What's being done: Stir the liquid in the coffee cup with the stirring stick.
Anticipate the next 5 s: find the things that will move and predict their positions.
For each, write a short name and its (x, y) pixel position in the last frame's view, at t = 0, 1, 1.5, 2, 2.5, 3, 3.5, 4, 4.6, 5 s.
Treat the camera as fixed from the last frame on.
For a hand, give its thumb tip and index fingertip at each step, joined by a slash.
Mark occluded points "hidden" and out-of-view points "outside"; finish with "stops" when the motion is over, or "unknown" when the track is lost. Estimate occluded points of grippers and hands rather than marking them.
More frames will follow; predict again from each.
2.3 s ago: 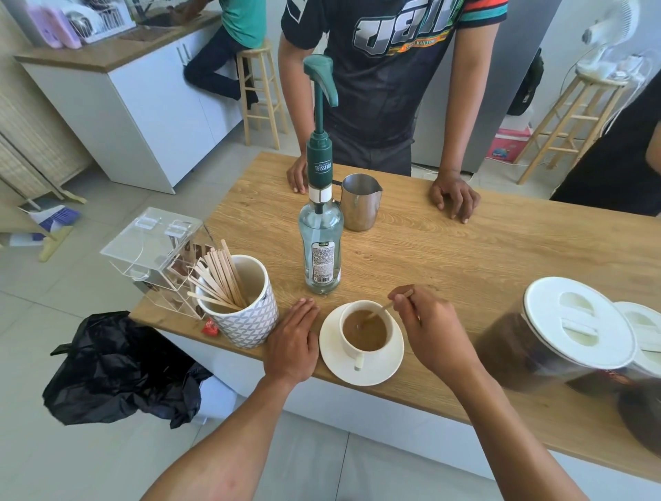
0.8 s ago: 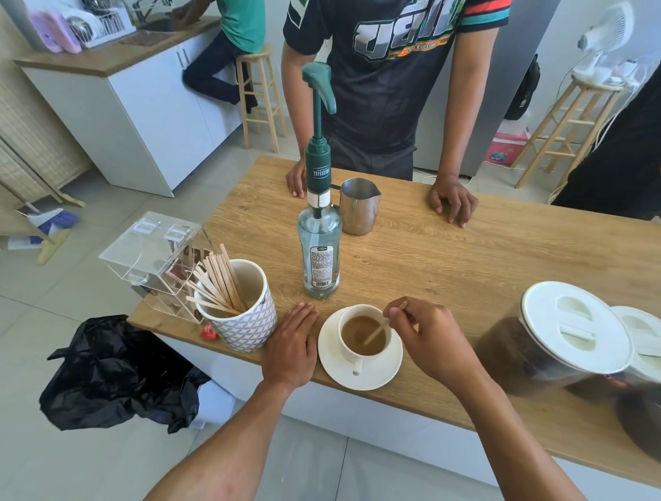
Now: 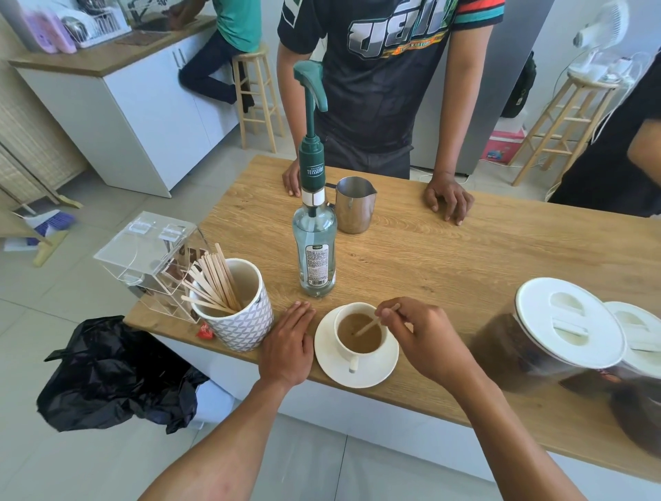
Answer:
wooden stirring stick: (375, 322) (387, 313) (393, 319) (386, 327) (379, 321) (378, 315) (379, 313) (384, 317) (381, 311) (382, 324)
right hand: (386, 311)/(381, 321) (399, 304)/(392, 310) (404, 303)/(397, 312) (398, 308)/(390, 320) (393, 307)/(384, 318) (390, 306)/(383, 316) (395, 302)/(387, 309) (397, 299)/(389, 309) (396, 302)/(387, 310) (397, 308)/(387, 320)

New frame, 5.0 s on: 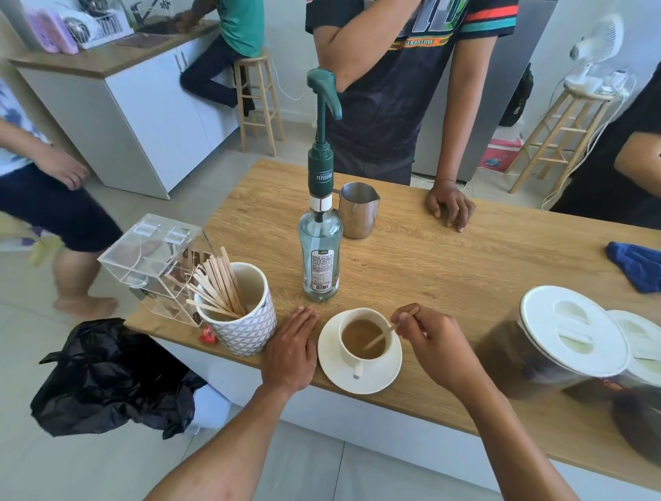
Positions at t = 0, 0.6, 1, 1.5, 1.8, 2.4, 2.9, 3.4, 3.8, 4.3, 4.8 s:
wooden stirring stick: (388, 331) (390, 333) (400, 329) (386, 329) (386, 330) (384, 330) (393, 317) (396, 334) (399, 327) (383, 334) (393, 322)
right hand: (403, 315)/(393, 327) (406, 321)/(396, 332) (415, 313)/(406, 323) (398, 320)/(389, 326) (401, 319)/(392, 328) (398, 320)/(390, 326) (404, 312)/(394, 313) (407, 321)/(400, 328) (414, 320)/(404, 322) (397, 326)/(388, 331) (407, 318)/(398, 321)

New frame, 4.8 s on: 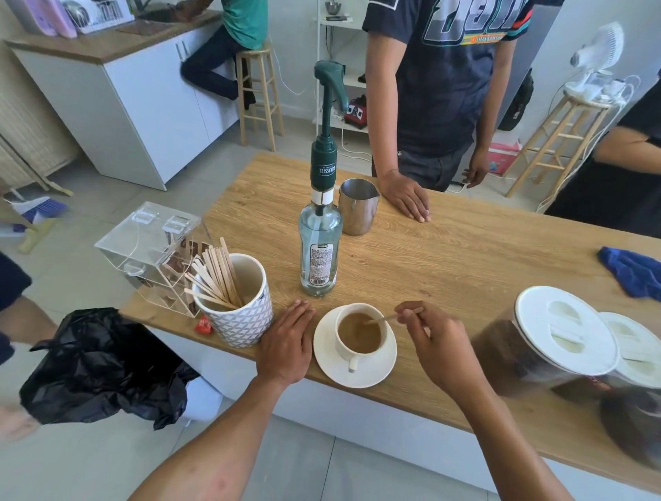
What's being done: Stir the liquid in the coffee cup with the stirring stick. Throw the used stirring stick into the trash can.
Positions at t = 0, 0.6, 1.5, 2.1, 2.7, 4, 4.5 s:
wooden stirring stick: (390, 317) (394, 316) (388, 332) (403, 333) (408, 311) (407, 290) (312, 298)
left hand: (307, 324)/(312, 311) (306, 325)/(311, 310) (308, 325)/(312, 310) (306, 327)/(311, 312) (302, 331)/(311, 312) (294, 330)/(308, 315) (212, 354)/(232, 352)
right hand: (405, 314)/(396, 316) (408, 311)/(398, 315) (403, 324)/(391, 332) (418, 324)/(408, 329) (429, 303)/(418, 305) (437, 267)/(422, 275) (360, 279)/(339, 285)

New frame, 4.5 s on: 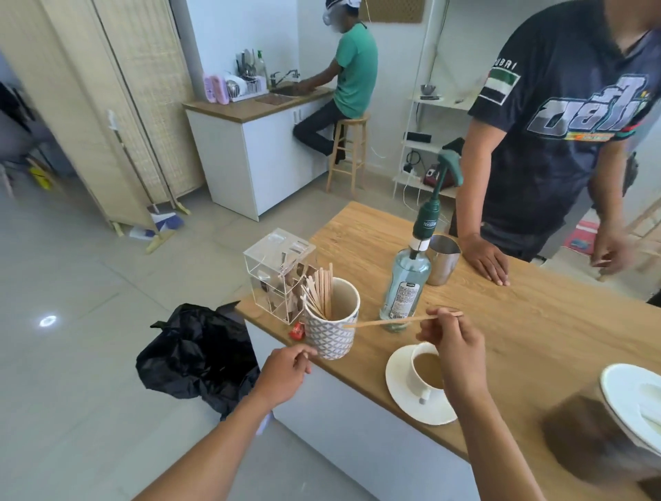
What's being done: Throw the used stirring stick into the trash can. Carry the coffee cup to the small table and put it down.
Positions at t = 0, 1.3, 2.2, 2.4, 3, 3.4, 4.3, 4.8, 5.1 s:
wooden stirring stick: (401, 320) (172, 321) hidden hidden hidden hidden hidden hidden hidden
white coffee cup: (429, 373) (429, 373) (429, 373) (429, 373) (429, 373) (429, 373) (428, 369) (436, 387) (480, 427)
white saucer: (422, 385) (422, 385) (422, 385) (422, 385) (422, 385) (422, 385) (419, 389) (426, 405) (466, 446)
left hand: (301, 355)/(316, 358) (140, 319)/(149, 317) (188, 324)/(166, 341) (221, 345)/(197, 356) (369, 410)/(355, 426) (395, 366)/(385, 362) (420, 326)/(392, 347) (429, 347)/(400, 363) (479, 383)/(443, 397)
right hand: (444, 313)/(426, 314) (173, 314)/(184, 296) (199, 325)/(212, 344) (238, 350)/(252, 371) (422, 458)/(439, 499) (494, 425)/(489, 455) (469, 357)/(459, 388) (476, 376)/(473, 413) (535, 428)/(520, 463)

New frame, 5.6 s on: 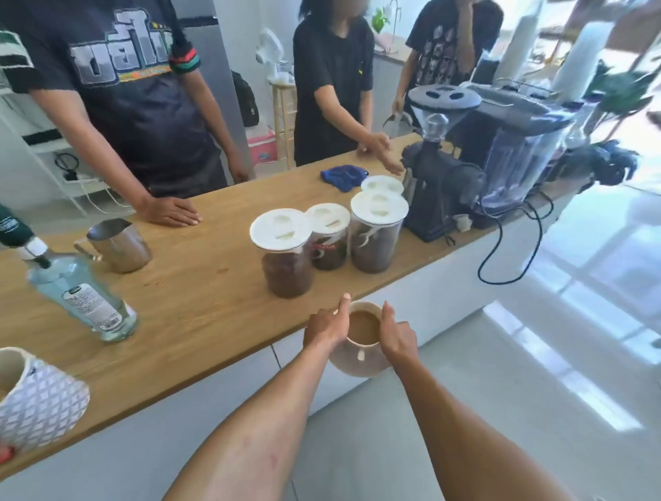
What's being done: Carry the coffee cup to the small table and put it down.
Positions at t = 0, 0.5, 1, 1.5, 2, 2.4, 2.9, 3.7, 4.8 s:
white coffee cup: (362, 327) (514, 352) outside outside outside outside outside outside hidden
white saucer: (360, 346) (502, 369) (655, 413) outside outside outside outside outside outside
left hand: (345, 294)/(335, 322) (511, 312)/(473, 335) outside/(621, 366) outside outside outside outside outside unknown
right hand: (389, 302)/(392, 327) (557, 334)/(535, 362) outside outside outside outside outside outside unknown

